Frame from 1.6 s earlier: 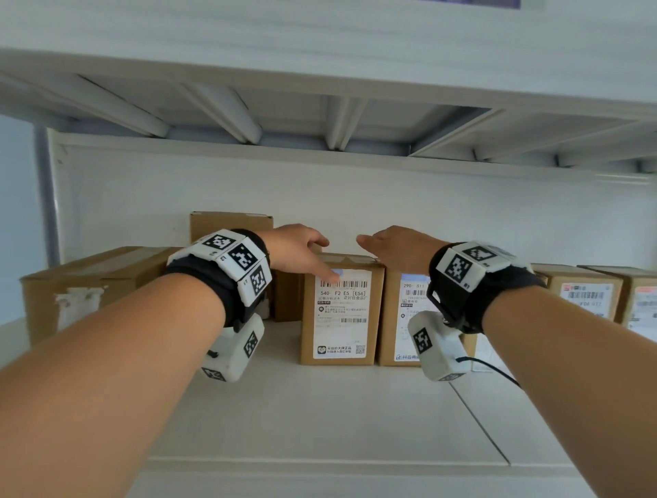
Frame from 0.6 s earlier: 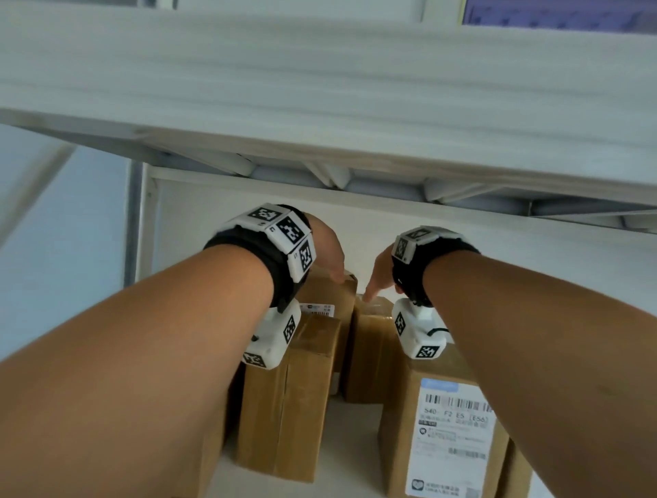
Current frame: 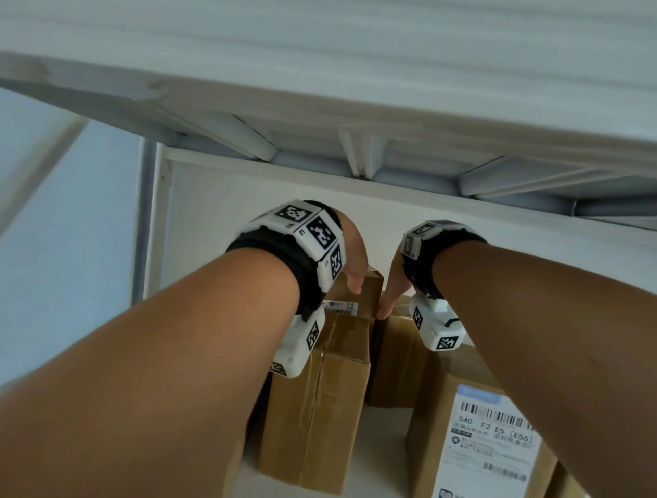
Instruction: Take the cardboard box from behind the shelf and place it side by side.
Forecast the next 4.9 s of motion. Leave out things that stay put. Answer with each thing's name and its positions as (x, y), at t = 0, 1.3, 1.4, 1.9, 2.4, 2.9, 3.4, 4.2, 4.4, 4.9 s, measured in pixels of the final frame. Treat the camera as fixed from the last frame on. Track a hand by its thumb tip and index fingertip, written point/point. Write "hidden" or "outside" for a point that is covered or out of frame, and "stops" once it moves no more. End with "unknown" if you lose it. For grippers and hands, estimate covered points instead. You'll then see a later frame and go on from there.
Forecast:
small cardboard box with red-marked label: (398, 357) (427, 274) (430, 262) (497, 277) hidden outside outside outside outside outside
small cardboard box with blue-marked label: (316, 400) (316, 400) (316, 400) (316, 400) (316, 400) (316, 400) (316, 400) (316, 406) (303, 414) (259, 436)
left hand: (360, 283)/(350, 268) (368, 277)/(357, 244) (385, 277)/(371, 221) (452, 342)/(426, 170) outside/(496, 263) (320, 489)/(348, 392) (234, 375)/(243, 319) (374, 364)/(338, 317) (298, 373)/(301, 336) (279, 426)/(293, 332)
right hand: (381, 307)/(395, 279) (448, 262)/(456, 244) (456, 273)/(460, 232) (533, 333)/(532, 181) unknown

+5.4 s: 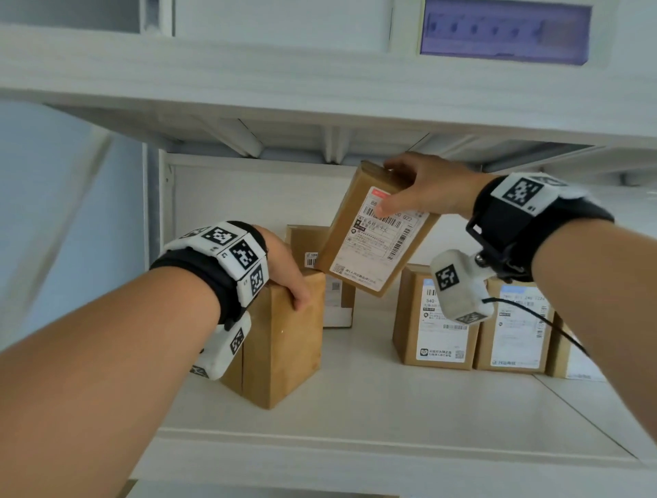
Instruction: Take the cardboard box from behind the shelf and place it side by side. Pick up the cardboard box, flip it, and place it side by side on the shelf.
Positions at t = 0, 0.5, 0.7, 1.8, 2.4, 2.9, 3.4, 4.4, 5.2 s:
small cardboard box with red-marked label: (378, 230) (362, 299) (364, 313) (365, 320) stops
small cardboard box with blue-marked label: (277, 337) (277, 338) (277, 339) (311, 348) (333, 353) (358, 350) (351, 348) (349, 348) (296, 292)
large cardboard box with label and blank sticker: (323, 277) (323, 277) (323, 277) (323, 277) (323, 277) (323, 277) (323, 277) (315, 267) (266, 194)
taped cardboard box with torn sticker: (246, 313) (246, 313) (246, 313) (246, 313) (246, 313) (233, 309) (223, 305) (188, 309) (188, 309)
left hand: (300, 309)/(284, 273) (296, 312)/(281, 278) (292, 311)/(282, 277) (282, 286)/(278, 285) (299, 271)/(289, 276) (246, 287)/(220, 266) (245, 279)/(220, 266) (327, 254)/(304, 220) (279, 165)/(244, 144)
right hand: (371, 211)/(382, 163) (350, 287)/(346, 253) (354, 298)/(347, 268) (293, 278)/(314, 281) (350, 309)/(327, 282) (358, 317)/(341, 276) (354, 315)/(333, 275) (349, 308)/(331, 269) (296, 256)/(295, 221)

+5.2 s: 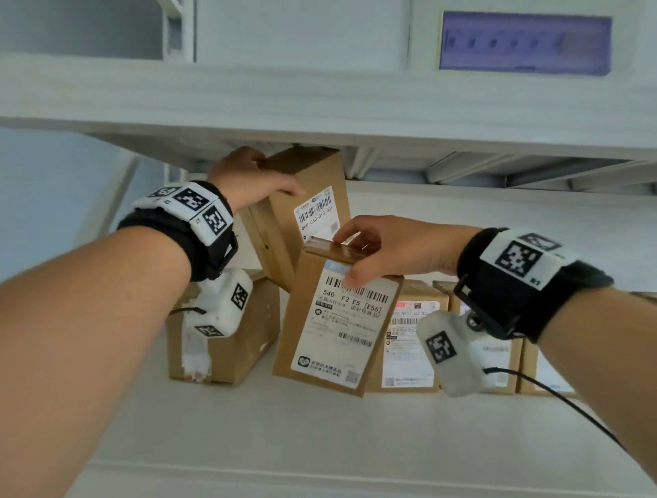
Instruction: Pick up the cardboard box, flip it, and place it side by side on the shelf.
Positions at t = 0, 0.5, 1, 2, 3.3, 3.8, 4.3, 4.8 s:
small cardboard box with blue-marked label: (337, 318) (323, 321) (325, 332) (327, 347) (327, 347) (327, 347) (327, 347) (322, 336)
large cardboard box with label and blank sticker: (300, 216) (282, 216) (284, 221) (278, 202) (332, 271) (425, 397) (509, 418) (498, 388)
left hand: (312, 186)/(272, 164) (294, 193)/(260, 161) (298, 212)/(271, 165) (285, 237)/(260, 149) (293, 284)/(268, 146) (348, 287)/(326, 151) (466, 315)/(425, 272) (326, 305)/(325, 283)
right hand: (338, 281)/(330, 243) (318, 301)/(310, 258) (324, 306)/(315, 281) (331, 244)/(343, 241) (296, 285)/(283, 118) (357, 285)/(313, 144) (473, 337)/(429, 271) (442, 328)/(442, 273)

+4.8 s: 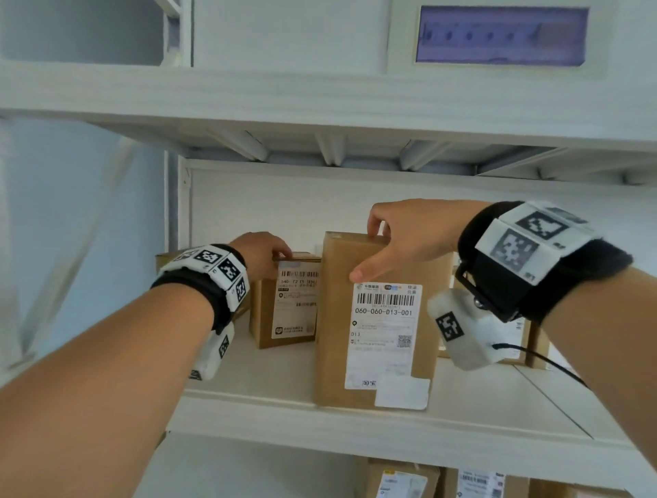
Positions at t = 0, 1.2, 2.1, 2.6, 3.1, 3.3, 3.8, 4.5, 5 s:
large cardboard box with label and blank sticker: (380, 323) (369, 306) (369, 306) (369, 306) (369, 306) (369, 306) (369, 306) (253, 302) (74, 306)
taped cardboard box with torn sticker: (172, 263) (159, 257) (187, 281) (202, 257) stops
left hand: (287, 272)/(290, 255) (213, 194)/(209, 217) (223, 215)/(224, 233) (222, 204)/(216, 222) (286, 194)/(286, 194) (344, 201)/(332, 210) (386, 254)/(333, 215) (267, 215)/(235, 185) (92, 263)/(59, 210)
right hand: (347, 279)/(369, 241) (200, 281)/(219, 238) (252, 245)/(248, 227) (255, 225)/(256, 217) (338, 200)/(332, 209) (392, 210)/(386, 214) (418, 279)/(454, 246) (286, 256)/(326, 244) (141, 267)/(169, 245)

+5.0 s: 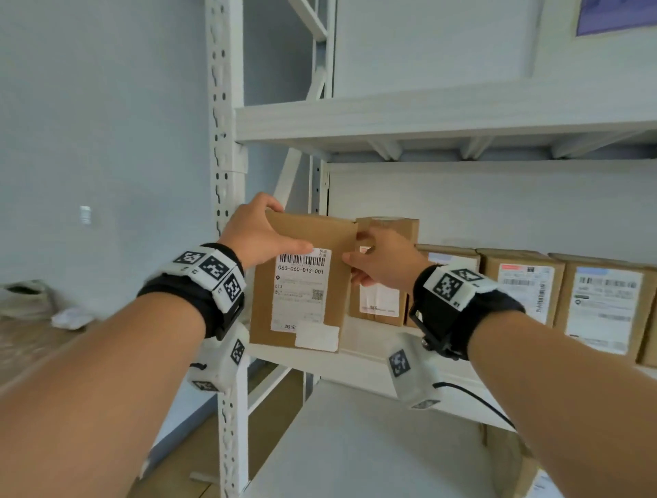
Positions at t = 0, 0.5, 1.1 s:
large cardboard box with label and blank sticker: (303, 282) (304, 274) (319, 265)
left hand: (315, 251)/(286, 212) (308, 261)/(316, 216) (317, 253)/(330, 218)
right hand: (344, 255)/(353, 238) (374, 228)/(367, 215) (383, 234)/(377, 222)

